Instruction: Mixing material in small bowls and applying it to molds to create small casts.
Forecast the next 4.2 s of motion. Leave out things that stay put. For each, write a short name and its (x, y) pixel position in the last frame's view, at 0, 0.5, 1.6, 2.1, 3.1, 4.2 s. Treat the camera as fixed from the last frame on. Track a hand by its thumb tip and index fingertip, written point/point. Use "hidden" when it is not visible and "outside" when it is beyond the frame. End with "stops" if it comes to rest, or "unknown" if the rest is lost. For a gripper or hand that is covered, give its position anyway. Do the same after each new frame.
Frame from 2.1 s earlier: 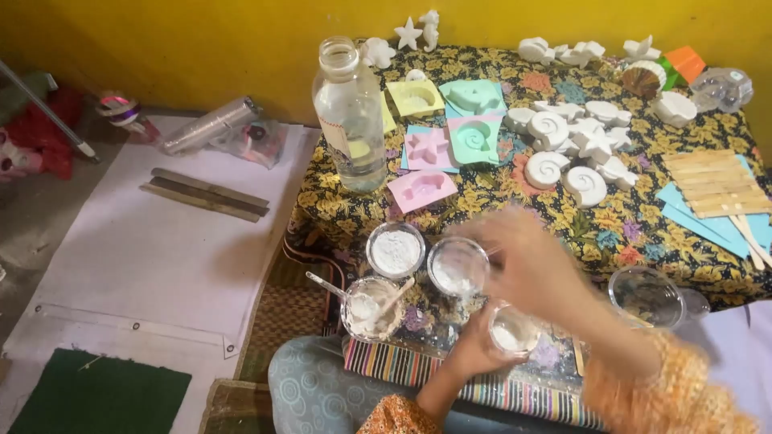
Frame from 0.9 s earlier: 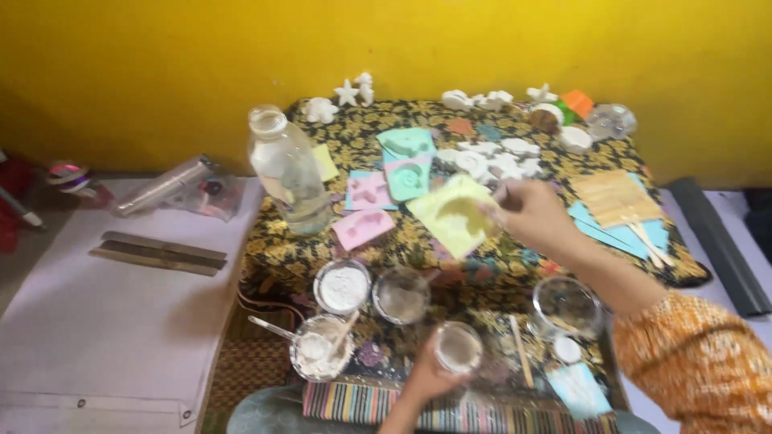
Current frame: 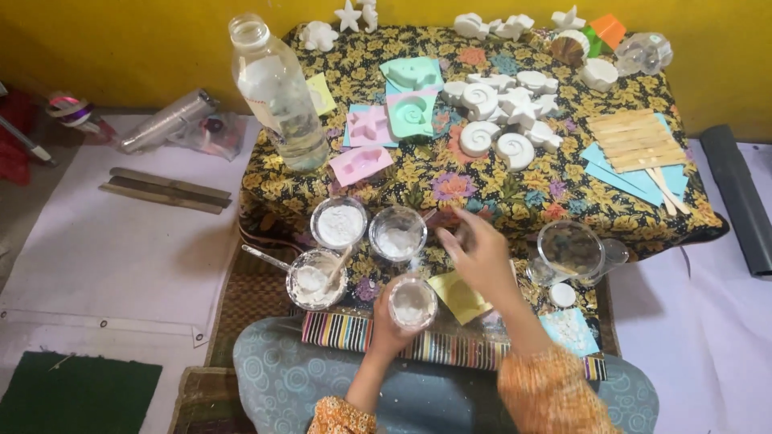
small clear cup of plaster mix: (411, 304) (406, 291) (439, 311) (467, 307) (433, 287) (408, 291)
clear plastic spoon: hidden hidden (456, 323) (492, 321) (490, 287) (485, 288)
left hand: (432, 318)/(412, 276) (432, 300)/(413, 274) (459, 329)/(448, 285) (460, 291)/(466, 280) (455, 307)/(436, 264) (431, 310)/(415, 272)
right hand: (440, 235)/(454, 205) (360, 244)/(361, 202) (454, 335)/(441, 320) (481, 318)/(479, 309) (521, 289)/(522, 282) (514, 307)/(501, 297)

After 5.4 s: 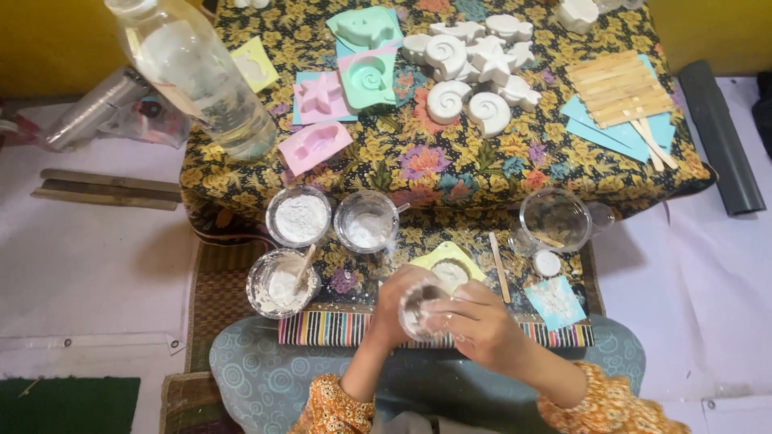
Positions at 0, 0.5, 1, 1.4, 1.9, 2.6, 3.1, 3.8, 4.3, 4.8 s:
small clear cup of plaster mix: (425, 310) (445, 319) (459, 302) (454, 295) (437, 287) (386, 291) (382, 291) (393, 295) (422, 306) (445, 319)
clear plastic spoon: (444, 309) (463, 318) (486, 309) (485, 298) (485, 285) (468, 285) (472, 282) (473, 282) (443, 305) (461, 317)
left hand: (446, 319)/(438, 282) (463, 320)/(455, 287) (459, 295)/(469, 272) (448, 308)/(453, 260) (444, 313)/(432, 263) (415, 308)/(394, 273) (404, 308)/(387, 278) (410, 315)/(390, 271) (447, 310)/(435, 276) (452, 307)/(452, 283)
right hand: (449, 327)/(430, 321) (465, 331)/(456, 317) (475, 311)/(475, 306) (485, 297)/(487, 292) (516, 283)/(515, 277) (496, 292)/(475, 300) (495, 281)/(476, 291) (499, 295)/(488, 288) (447, 327)/(436, 314) (463, 336)/(450, 325)

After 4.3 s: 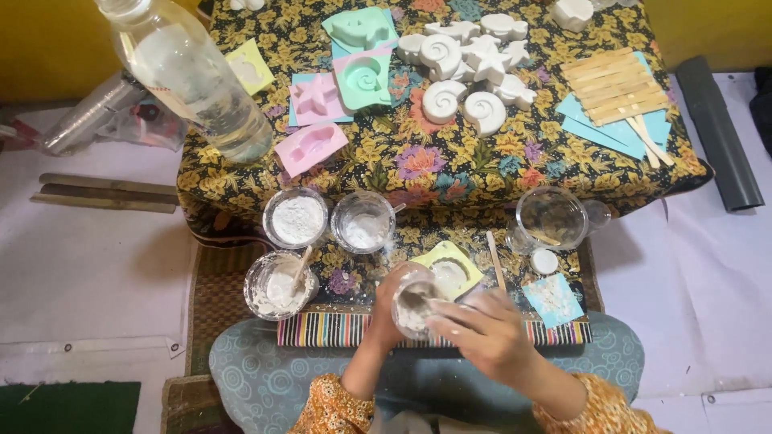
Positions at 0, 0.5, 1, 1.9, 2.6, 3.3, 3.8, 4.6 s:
small clear cup of plaster mix: (417, 306) (440, 319) (440, 312) (431, 286) (384, 301) (389, 297) (392, 300) (425, 324)
clear plastic spoon: (437, 305) (455, 316) (461, 313) (488, 283) (465, 284) (466, 280) (468, 277) (444, 320)
left hand: (442, 310)/(430, 276) (447, 306)/(446, 282) (447, 300)/(444, 279) (428, 312)/(434, 265) (401, 325)/(384, 283) (403, 323)/(385, 276) (409, 325)/(393, 280) (438, 316)/(436, 290)
right hand: (442, 327)/(430, 314) (457, 335)/(443, 324) (473, 329)/(461, 325) (517, 271)/(512, 267) (491, 288)/(472, 296) (494, 280)/(481, 287) (499, 278)/(486, 285) (445, 343)/(430, 338)

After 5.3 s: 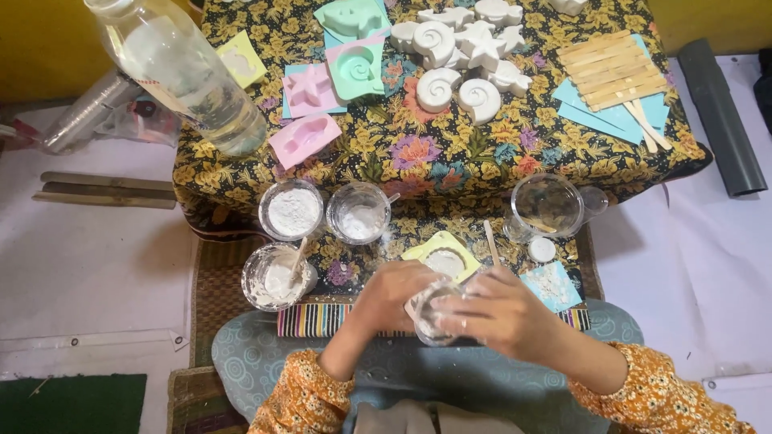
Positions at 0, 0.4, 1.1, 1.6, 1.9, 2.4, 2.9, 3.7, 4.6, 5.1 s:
small clear cup of plaster mix: (437, 313) (443, 297) (441, 301) (426, 290) (393, 297) (381, 294) stops
clear plastic spoon: (452, 309) (473, 297) (481, 287) (489, 275) (486, 289) (473, 272) (474, 269) (480, 268) (474, 264) (473, 272)
left hand: (445, 311)/(448, 281) (435, 304)/(443, 266) (434, 330)/(448, 303) (425, 317)/(431, 285) (405, 329)/(405, 279) (403, 323)/(390, 274) stops
right hand: (447, 321)/(436, 317) (476, 295)/(468, 297) (477, 283)/(471, 291) (522, 264)/(517, 259) (497, 307)/(483, 307) (501, 282)/(485, 287) (499, 280)/(485, 287) (490, 268)/(480, 273) (485, 266)/(474, 272) (481, 264)/(471, 275)

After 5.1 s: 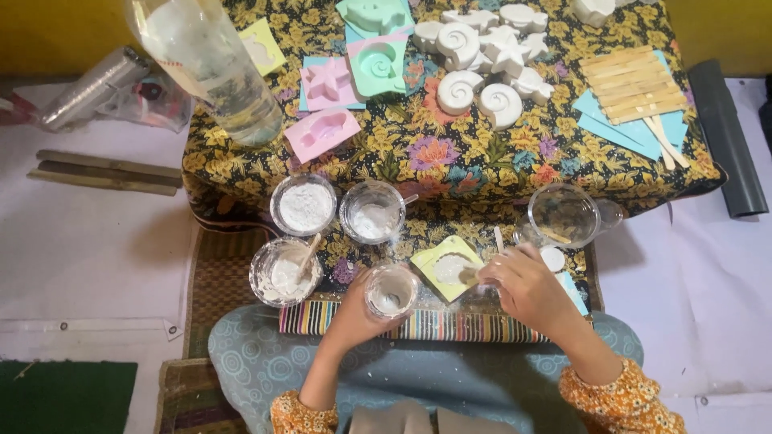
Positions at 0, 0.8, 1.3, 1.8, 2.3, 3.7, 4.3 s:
small clear cup of plaster mix: (391, 292) (387, 290) (387, 291) (387, 291) (388, 290) (388, 290) (400, 306)
clear plastic spoon: (485, 276) (482, 275) (483, 277) (480, 275) (481, 269) (488, 271) (519, 304)
right hand: (494, 269)/(482, 279) (500, 274)/(486, 286) (496, 276)/(484, 285) (493, 271)/(484, 279) (498, 272)/(480, 276) (493, 272)/(487, 277) (559, 327)/(558, 315)

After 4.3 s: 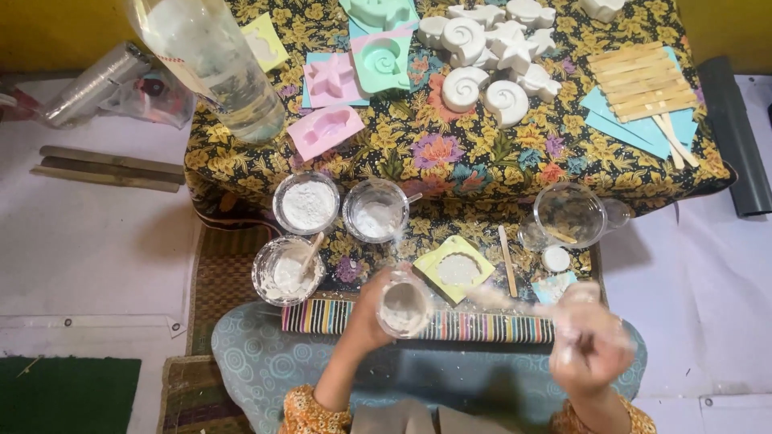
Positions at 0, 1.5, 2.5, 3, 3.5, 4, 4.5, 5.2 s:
small clear cup of plaster mix: (404, 306) (403, 304) (401, 299) (426, 295) (376, 281) (362, 280) stops
clear plastic spoon: (525, 307) (507, 317) (528, 287) (454, 284) (412, 289) (376, 293) stops
left hand: (418, 325)/(410, 271) (402, 328)/(402, 287) (400, 324)/(401, 279) (443, 324)/(427, 277) (384, 329)/(343, 293) (380, 305)/(343, 281) (418, 328)/(415, 319) (428, 303)/(428, 306)
right hand: (566, 332)/(565, 319) (509, 332)/(499, 334) (549, 305)/(542, 295) (417, 363)/(441, 243) (363, 310)/(374, 257) (430, 290)/(434, 268) (488, 278)/(486, 273) (480, 286)/(478, 280)

